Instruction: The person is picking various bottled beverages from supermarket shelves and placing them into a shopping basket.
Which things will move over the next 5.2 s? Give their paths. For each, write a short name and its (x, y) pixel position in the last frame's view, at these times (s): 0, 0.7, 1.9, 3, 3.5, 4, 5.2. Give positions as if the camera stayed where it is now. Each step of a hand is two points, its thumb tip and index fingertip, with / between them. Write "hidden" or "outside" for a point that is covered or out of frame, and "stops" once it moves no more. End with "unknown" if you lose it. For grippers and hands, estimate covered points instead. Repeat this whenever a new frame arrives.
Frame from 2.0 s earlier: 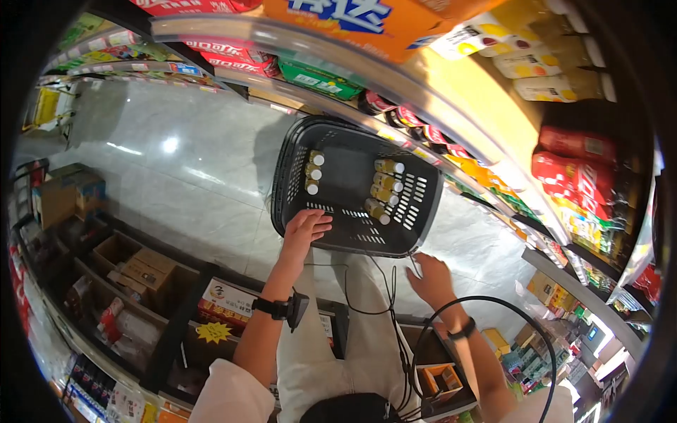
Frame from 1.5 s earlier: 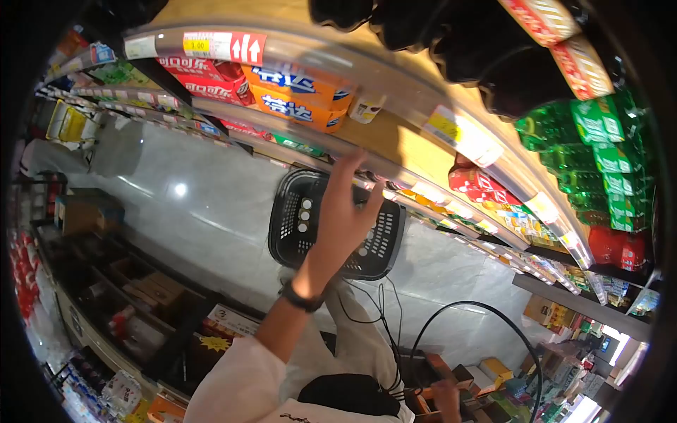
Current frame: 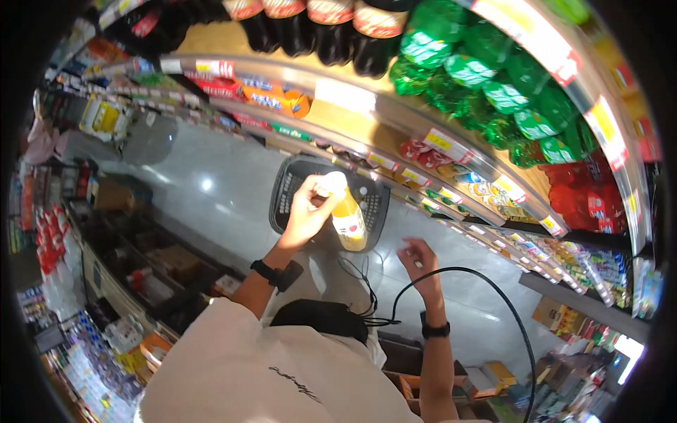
yellow juice bottle with white cap: (346, 215) (322, 220) (352, 221) stops
cola bottle with yellow cap: (252, 21) hidden hidden (240, 13) (188, 104) (220, 154) (219, 11)
left hand: (337, 193)/(334, 182) (282, 225)/(279, 217) (252, 211)/(251, 208) (206, 21)/(183, 4) (132, 97)/(114, 52) (152, 195)/(170, 146) (209, 7)/outside
right hand: (396, 252)/(402, 240) (303, 208)/(310, 203) (316, 226)/(324, 225) (325, 322)/(326, 321) (348, 269)/(349, 276) (161, 168)/(172, 123) (230, 225)/(240, 220)

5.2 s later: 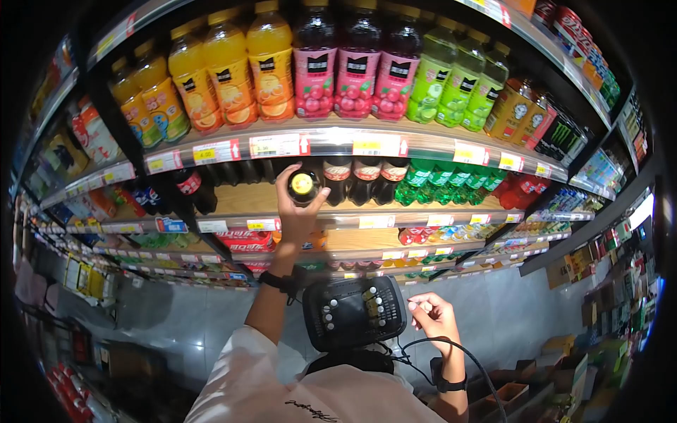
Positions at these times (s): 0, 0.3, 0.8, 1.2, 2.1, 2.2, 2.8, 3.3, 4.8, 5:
green Sprite bottle: (486, 184) (486, 184) (486, 184) (486, 184) (502, 198) (502, 203) (494, 262) (489, 289) (480, 304) (472, 304)
left hand: (325, 188)/(298, 166) (332, 179)/(308, 161) (330, 162)/(310, 150) (328, 172)/(307, 158) (435, 269)/(421, 252) (446, 267)/(435, 248) (505, 289)/(502, 270) (491, 312)/(489, 298) (482, 322)/(478, 310) (469, 324)/(468, 310)
right hand: (410, 304)/(409, 301) (412, 312)/(416, 306) (419, 305)/(422, 299) (498, 213)/(508, 198) (505, 201)/(515, 189) (506, 205)/(518, 192) (525, 245)/(525, 241) (524, 245)/(520, 244) (510, 259)/(505, 263) (500, 265)/(497, 267)

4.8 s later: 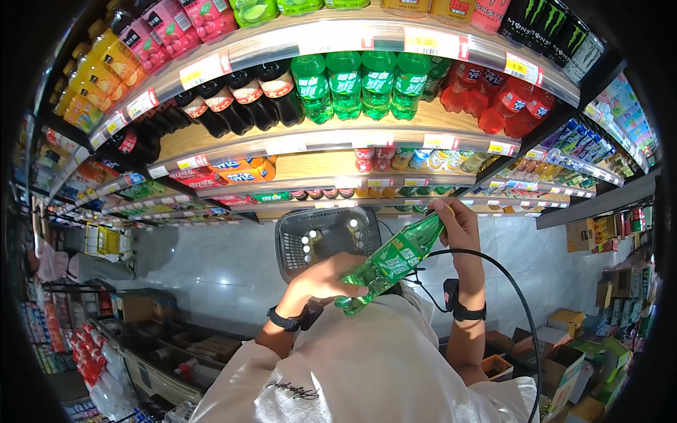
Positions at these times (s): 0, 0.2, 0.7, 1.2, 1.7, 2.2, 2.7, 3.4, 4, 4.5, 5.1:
green Sprite bottle: (394, 260) (384, 258) (339, 269) (320, 251) (310, 247) stops
green Sprite bottle: (409, 85) (409, 85) (409, 85) hidden hidden hidden hidden (409, 84) (413, 97) (444, 138) (468, 163)
left hand: (363, 292)/(375, 270) (350, 288)/(362, 266) (312, 282)/(318, 267) (299, 280)/(299, 282) (295, 291)/(294, 290) (289, 279)/(289, 279) (267, 229)/(267, 224) (438, 79)/(427, 54) (438, 101)/(451, 82) (459, 145)/(478, 131) (450, 214)/(440, 158)
right hand: (435, 200)/(429, 206) (419, 207)/(418, 211) (344, 244)/(344, 246) (314, 248)/(319, 252) (301, 247)/(308, 248) (306, 251)/(312, 254) (382, 272)/(382, 273) (430, 295)/(430, 292) (447, 275)/(443, 276) (474, 186)/(481, 150) (455, 171)/(457, 152)

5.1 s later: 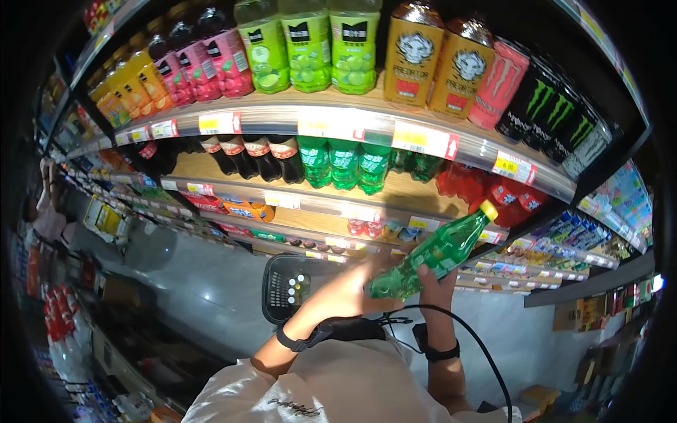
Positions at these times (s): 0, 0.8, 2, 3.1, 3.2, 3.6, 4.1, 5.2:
green Sprite bottle: (434, 255) (374, 291) (291, 297) stops
green Sprite bottle: (372, 168) (372, 168) (372, 168) (372, 168) (372, 168) (372, 168) (377, 162) (395, 258)
left hand: (397, 301)/(400, 250) (331, 308)/(336, 290) (252, 325)/(257, 327) (236, 294)/(240, 294) (232, 287)/(237, 287) (278, 239)/(278, 224) (396, 163)/(389, 138) (394, 285)/(402, 251)
right hand: (413, 264)/(424, 244) (417, 269)/(416, 269) (289, 298)/(300, 294) (313, 301)/(318, 299) (330, 304)/(335, 304) (381, 360)/(383, 362) (399, 365)/(399, 367) (391, 298)/(408, 251)

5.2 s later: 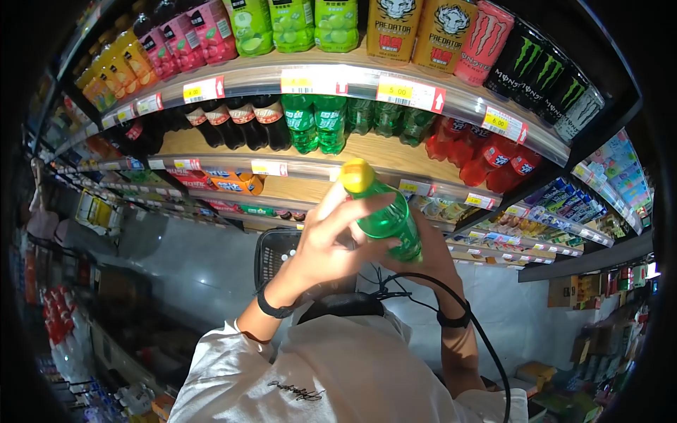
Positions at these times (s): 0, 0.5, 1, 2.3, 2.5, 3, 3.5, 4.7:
green Sprite bottle: (385, 216) (396, 227) (360, 256) (280, 282) (277, 280) stops
green Sprite bottle: (331, 124) (331, 124) (331, 124) (331, 124) (331, 124) (331, 124) (331, 124) (279, 238)
left hand: (383, 237)/(389, 194) (383, 263)/(386, 220) (347, 282)/(347, 244) (264, 310)/(264, 308) (266, 306)/(266, 304) (253, 279)/(253, 276) (243, 249)/(244, 241) (248, 276)/(261, 246)
right hand: (381, 255)/(397, 206) (385, 263)/(380, 246) (382, 246)/(384, 229) (285, 286)/(282, 282) (282, 284)/(278, 278) (300, 279)/(300, 275) (297, 132)/(330, 105) (268, 202)/(273, 198)

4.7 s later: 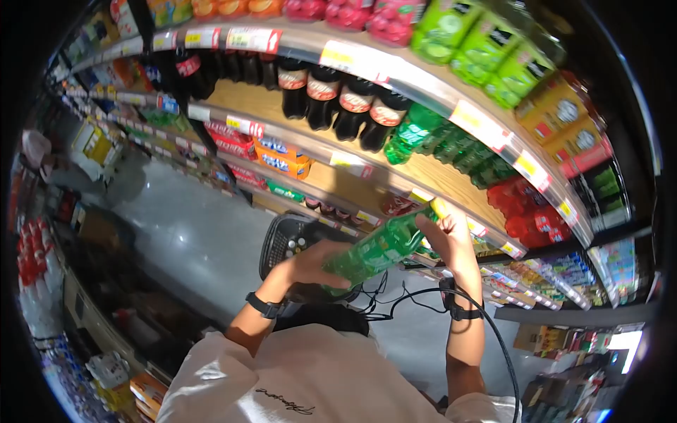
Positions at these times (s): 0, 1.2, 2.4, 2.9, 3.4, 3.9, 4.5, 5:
green Sprite bottle: (381, 250) (306, 245) stops
green Sprite bottle: (411, 134) (411, 134) (411, 134) (417, 157) (352, 196) (332, 229) (317, 256) (305, 257)
left hand: (345, 285)/(362, 254) (275, 294)/(272, 294) (264, 229)/(264, 223) (264, 236)/(267, 229) (291, 228)/(316, 210) (280, 238)/(304, 235) (289, 252)/(288, 254) (279, 282)/(276, 281)
right hand: (413, 219)/(418, 217) (300, 243)/(311, 240) (399, 136)/(430, 129) (394, 147)/(428, 140) (320, 192)/(355, 166) (362, 171)/(362, 173) (321, 242)/(330, 245) (302, 254)/(307, 254)

